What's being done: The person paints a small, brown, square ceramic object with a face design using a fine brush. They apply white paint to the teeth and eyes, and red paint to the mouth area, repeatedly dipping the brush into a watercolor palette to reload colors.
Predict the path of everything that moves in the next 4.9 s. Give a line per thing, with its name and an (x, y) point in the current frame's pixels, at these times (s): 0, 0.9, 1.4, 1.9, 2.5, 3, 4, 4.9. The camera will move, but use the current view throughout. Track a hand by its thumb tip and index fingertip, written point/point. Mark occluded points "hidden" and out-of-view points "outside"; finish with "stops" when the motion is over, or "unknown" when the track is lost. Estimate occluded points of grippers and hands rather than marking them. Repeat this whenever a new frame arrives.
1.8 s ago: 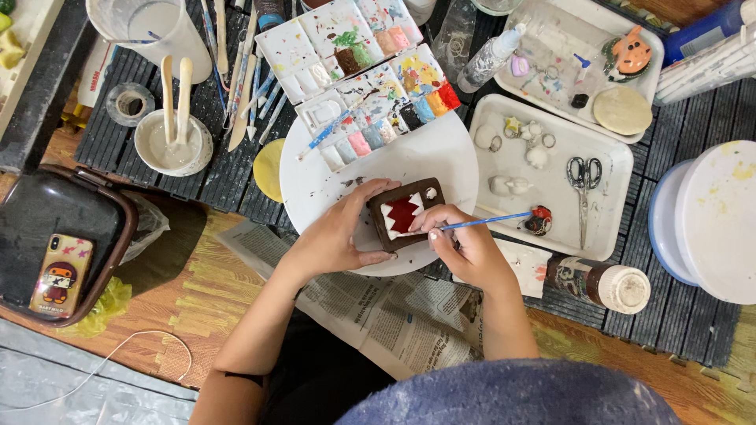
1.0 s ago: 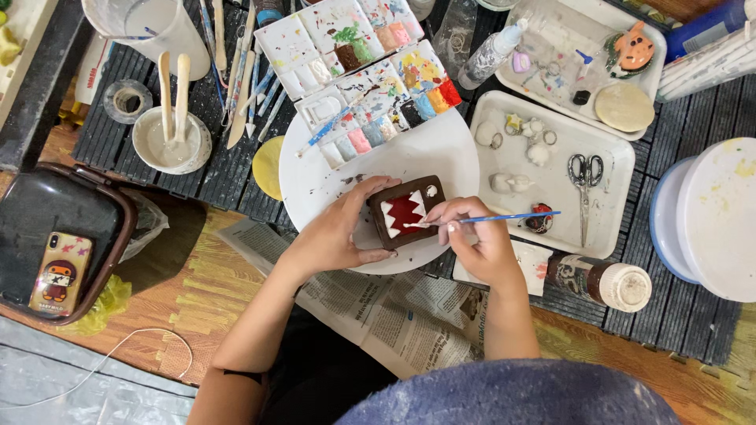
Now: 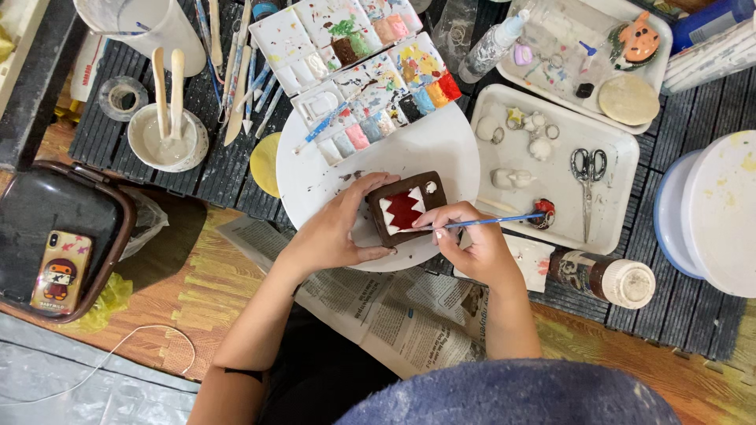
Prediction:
fine blue paintbrush: (471, 222) (473, 224) (481, 221) (472, 225) (471, 225) (474, 228) (473, 228) (514, 224)
right hand: (436, 230)/(441, 225) (439, 230)/(442, 225) (447, 224)/(449, 221) (437, 231)/(440, 225) (436, 231)/(439, 226) (439, 232)/(443, 227) (438, 232)/(440, 225) (481, 222)/(487, 217)

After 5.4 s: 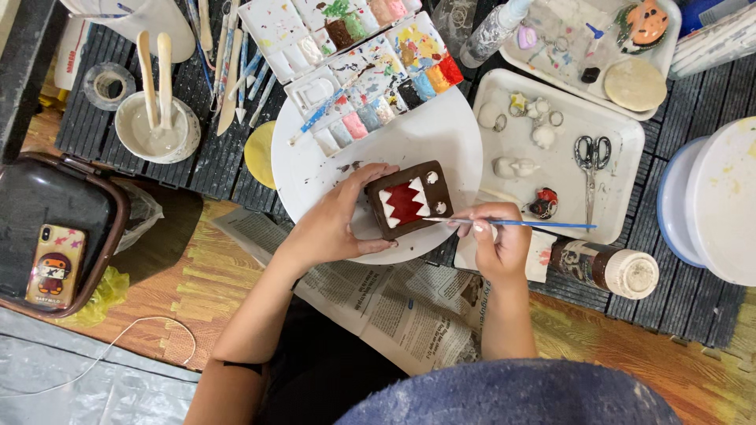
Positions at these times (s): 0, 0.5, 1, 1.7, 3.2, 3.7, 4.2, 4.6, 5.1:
brown square ceramic face figure: (409, 199) (407, 200) (407, 199) (408, 199) (403, 202) (399, 213) (389, 203) stops
fine blue paintbrush: (509, 222) (497, 226) (500, 231) (526, 240) (481, 229) (483, 231) (458, 242) stops
left hand: (389, 249)/(383, 167) (390, 249)/(384, 166) (389, 248)/(383, 165) (390, 248)/(381, 165) (390, 248)/(388, 153) (398, 252)/(388, 169) (395, 235)/(368, 187) stops
right hand: (477, 219)/(478, 213) (462, 217)/(464, 216) (464, 220)/(465, 216) (491, 226)/(494, 219) (469, 224)/(465, 221) (473, 227)/(462, 221) (435, 224)/(445, 221) stops

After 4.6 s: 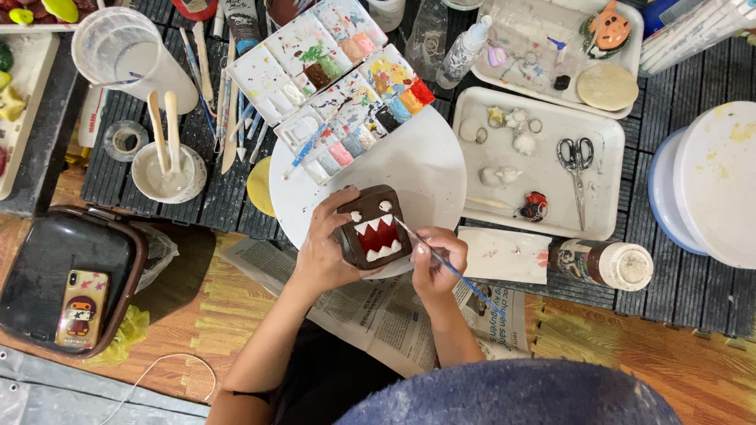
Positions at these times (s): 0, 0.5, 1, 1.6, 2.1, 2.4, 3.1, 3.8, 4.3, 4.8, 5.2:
right hand: (422, 244)/(434, 240) (421, 242)/(431, 239) (421, 243)/(430, 239) (423, 243)/(433, 240) (422, 243)/(432, 240) (421, 244)/(432, 241) (423, 245)/(434, 242) (420, 241)/(432, 237) (402, 237)/(413, 231) (399, 235)/(409, 231) (409, 238)/(418, 232)

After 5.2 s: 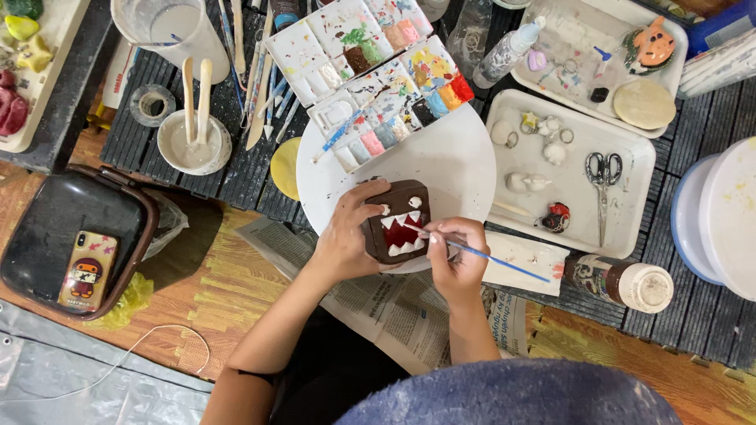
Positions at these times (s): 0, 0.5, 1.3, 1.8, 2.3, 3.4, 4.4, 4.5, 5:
fine blue paintbrush: (476, 253) (465, 250) (476, 250) (460, 258) (462, 253) (469, 243) stops
right hand: (433, 232)/(443, 227) (422, 237)/(434, 223) (432, 235)/(446, 224) (418, 243)/(431, 233) (418, 238)/(429, 227) (424, 234)/(436, 219) (428, 235)/(442, 225) (422, 236)/(435, 226) (422, 234)/(433, 223)

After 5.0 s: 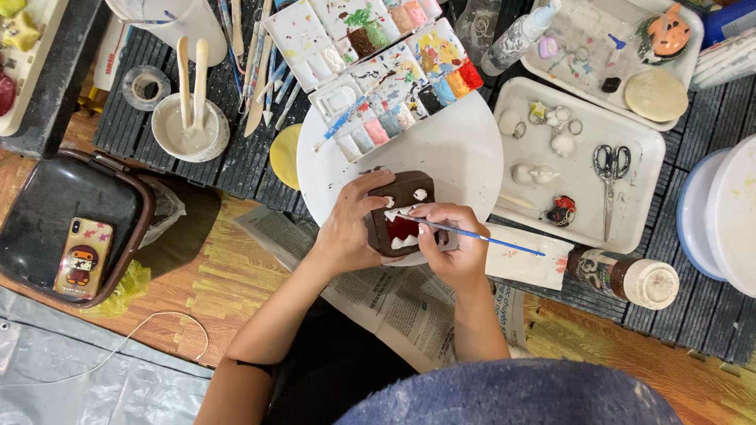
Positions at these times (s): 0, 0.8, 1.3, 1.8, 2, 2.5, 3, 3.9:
fine blue paintbrush: (470, 235) (483, 234) (474, 236) (472, 242) (470, 242) (461, 257) (441, 263) (464, 251)
right hand: (423, 226)/(435, 215) (434, 223)/(447, 213) (426, 228)/(439, 219) (426, 230)/(437, 224) (422, 230)/(434, 223) (416, 238)/(426, 233) (403, 234)/(411, 230) (415, 231)/(428, 229)

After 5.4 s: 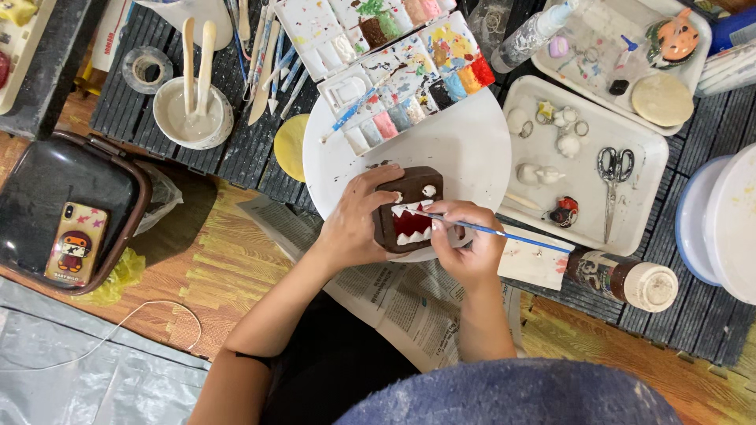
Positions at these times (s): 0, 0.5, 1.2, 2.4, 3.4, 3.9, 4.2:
fine blue paintbrush: (490, 231) (518, 233) (505, 220) (501, 224) (487, 243) (483, 244) (489, 244)
left hand: (413, 243)/(394, 195) (413, 243)/(394, 190) (407, 265)/(403, 171) (401, 271)/(396, 159) stops
right hand: (435, 221)/(454, 213) (465, 220)/(487, 216) (483, 213)/(476, 211) (485, 217)/(479, 215) (449, 239)/(449, 235) (441, 239)/(442, 237) (449, 239)/(451, 237)

